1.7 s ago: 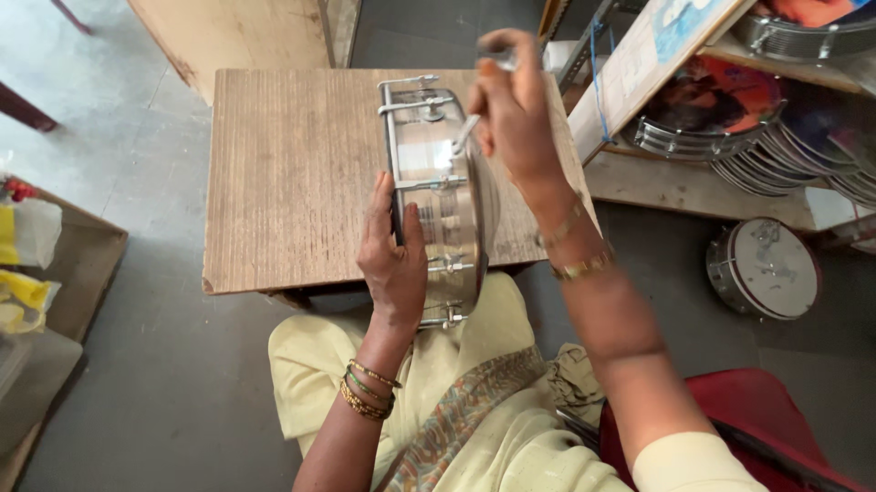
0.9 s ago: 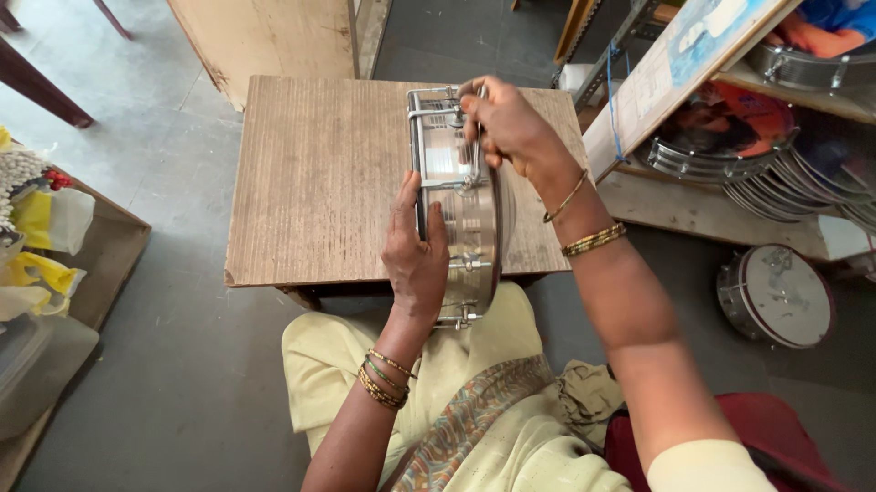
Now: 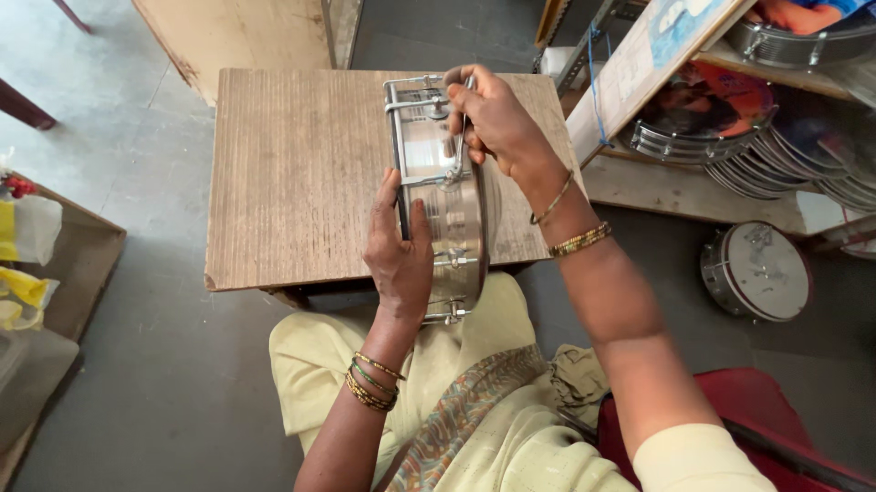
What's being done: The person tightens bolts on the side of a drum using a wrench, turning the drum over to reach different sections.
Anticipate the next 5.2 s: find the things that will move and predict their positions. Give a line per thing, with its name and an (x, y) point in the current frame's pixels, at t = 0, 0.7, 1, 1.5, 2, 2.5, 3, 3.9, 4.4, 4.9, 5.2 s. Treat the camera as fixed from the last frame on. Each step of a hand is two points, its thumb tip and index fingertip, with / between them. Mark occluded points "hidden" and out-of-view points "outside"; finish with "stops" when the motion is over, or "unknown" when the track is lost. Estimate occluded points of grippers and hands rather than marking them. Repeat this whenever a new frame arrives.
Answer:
silver open-ended wrench: (463, 128) (460, 130) (501, 127) (454, 130) (471, 176) (456, 120) (464, 144) (472, 146) (482, 119) (472, 147) (456, 132)
right hand: (457, 82)/(451, 77) (454, 87)/(450, 75) (506, 97)/(504, 73) (435, 83)/(435, 70) (462, 174)/(472, 160) (445, 69)/(438, 50) (458, 127)/(464, 96) (466, 133)/(468, 107) (483, 84)/(477, 62) (467, 112)/(467, 95) (436, 94)/(428, 92)

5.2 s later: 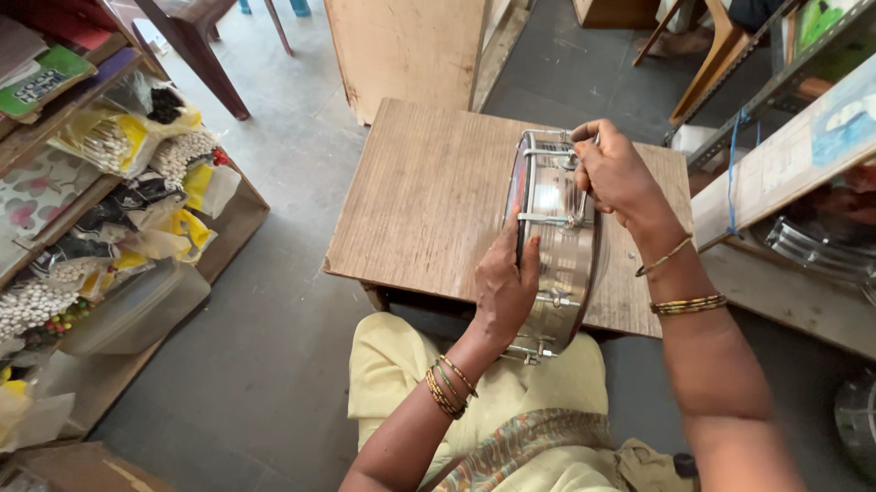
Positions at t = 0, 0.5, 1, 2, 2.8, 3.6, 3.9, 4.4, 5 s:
silver open-ended wrench: (587, 180) (595, 216) (580, 178) (577, 178) (606, 216) (605, 216) (589, 182) (619, 189) (585, 183)
right hand: (578, 144)/(571, 141) (595, 198)/(606, 186) (571, 142)/(565, 137) (573, 138)/(571, 126) (590, 202)/(609, 187) (577, 217)/(606, 191) (591, 157)/(591, 137) (619, 169)/(627, 146) (580, 146)/(574, 135)

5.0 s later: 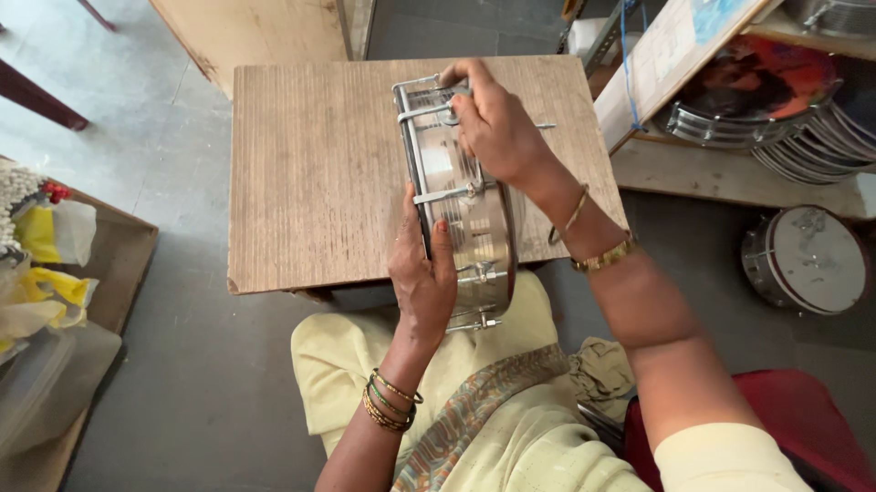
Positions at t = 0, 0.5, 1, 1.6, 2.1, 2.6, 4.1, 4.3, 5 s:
silver open-ended wrench: (472, 139) (500, 168) (512, 140) (513, 178) (483, 157) (499, 131) (516, 168) (501, 202) (480, 132)
right hand: (455, 98)/(445, 86) (496, 150)/(499, 120) (492, 102)/(484, 91) (508, 165)/(520, 141) (479, 139)/(480, 111) (489, 91)/(491, 53) (513, 148)/(519, 122) (479, 203)/(499, 186) (467, 102)/(455, 78)

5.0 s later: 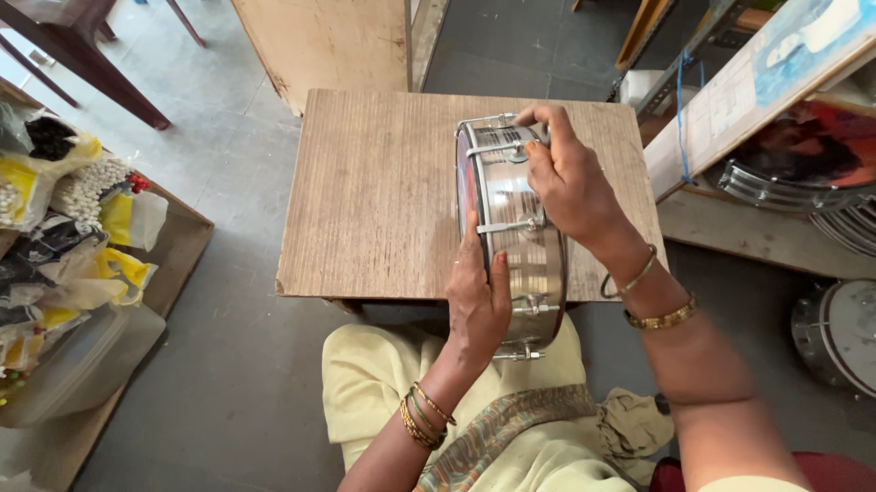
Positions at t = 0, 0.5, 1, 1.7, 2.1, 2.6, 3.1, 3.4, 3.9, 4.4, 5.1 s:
steel drum with colourful printed head: (512, 235) (516, 253) (517, 250) (518, 250) (521, 252) (527, 259) (526, 260) (523, 253) (522, 259) stops
silver open-ended wrench: (539, 175) (546, 180) (544, 174) (544, 173) (550, 171) (563, 174) (560, 171) (561, 170) (558, 173) (552, 168) (546, 168)
left hand: (499, 256)/(470, 213) (500, 256)/(471, 214) (495, 252)/(468, 210) (493, 249)/(468, 210) (493, 248)/(472, 210) (502, 245)/(482, 205) (502, 243)/(480, 201) (475, 243)/(467, 208) (463, 408)/(481, 394) (476, 394)/(476, 383) (458, 421)/(448, 405)
right hand: (531, 146)/(522, 124) (532, 145)/(531, 114) (532, 138)/(533, 109) (534, 137)/(535, 105) (543, 136)/(547, 105) (559, 139)/(566, 109) (560, 137)/(565, 106) (560, 136)/(566, 106) (558, 139)/(564, 110) (551, 137)/(556, 110) (545, 133)/(553, 107)

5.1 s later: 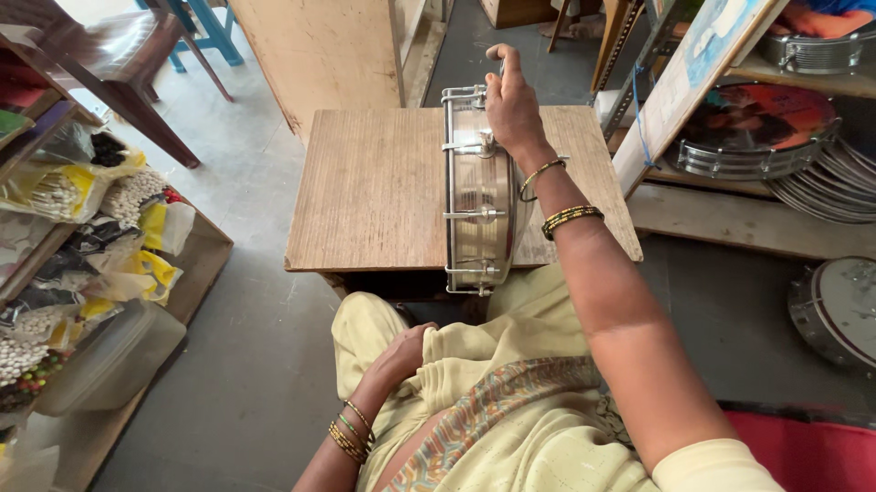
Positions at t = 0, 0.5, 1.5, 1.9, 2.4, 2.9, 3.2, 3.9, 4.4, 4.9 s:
steel drum with colourful printed head: (482, 191) (483, 188) (486, 156) (485, 153) (482, 150) (486, 156) (486, 167) (490, 182) (473, 183) (475, 230)
silver open-ended wrench: (495, 107) (499, 109) (517, 109) (538, 124) (520, 140) (518, 118) (521, 150) (538, 154) (578, 223) hidden
left hand: (445, 349)/(437, 340) (408, 298)/(410, 282) (472, 162)/(455, 118) (472, 161)/(455, 118) (478, 166)/(455, 127) (476, 174)/(454, 134) (479, 155)/(445, 116) (477, 151)/(448, 114) (449, 158)/(422, 121) (443, 169)/(418, 133)
right hand: (490, 76)/(493, 55) (491, 83)/(494, 59) (513, 84)/(514, 57) (537, 115)/(548, 97) (517, 134)/(523, 116) (512, 98)/(512, 75) (517, 134)/(518, 109) (532, 148)/(542, 113) (589, 198)/(574, 213) (525, 234)/(516, 243)

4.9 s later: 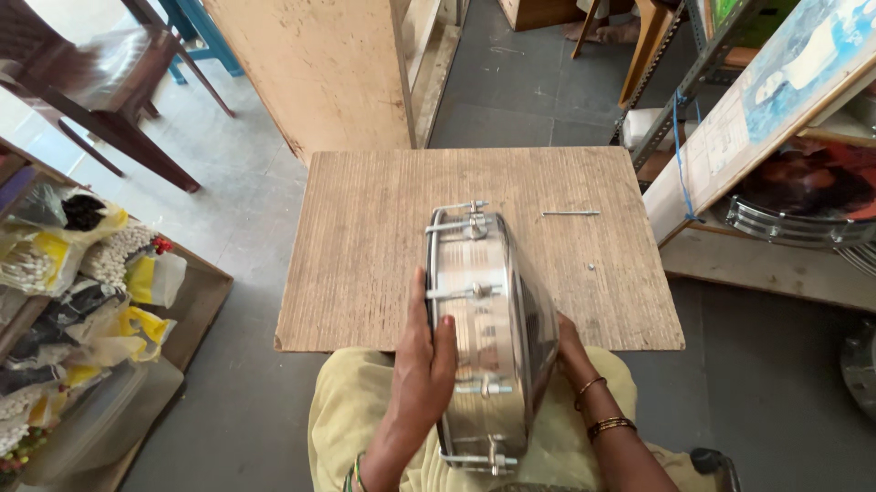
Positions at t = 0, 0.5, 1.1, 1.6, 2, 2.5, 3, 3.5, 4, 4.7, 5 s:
steel drum with colourful printed head: (486, 336) (482, 335) (498, 312) (483, 288) (493, 300) (492, 293) (489, 288) (488, 289) (494, 294) stops
silver open-ended wrench: hidden hidden hidden hidden (611, 263) (567, 290) (549, 247) (563, 294) (553, 257) (573, 286) (553, 259)
left hand: (446, 315)/(414, 267) (444, 334)/(413, 284) (453, 343)/(430, 291) (441, 296)/(413, 251) (468, 305)/(438, 255) (478, 305)/(446, 266) (476, 314)/(451, 276) (473, 315)/(449, 279) (489, 334)/(466, 298) (497, 334)/(474, 299) (494, 339)/(471, 302)
right hand: (544, 311)/(532, 319) (531, 318)/(516, 324) (520, 268)/(506, 270) (537, 263)/(532, 268) (625, 241)/(613, 236) (570, 287)/(587, 271) (541, 217)/(540, 204) (561, 283)/(574, 267) (543, 219)/(537, 207) (570, 264)/(569, 244) (538, 224)/(531, 212)

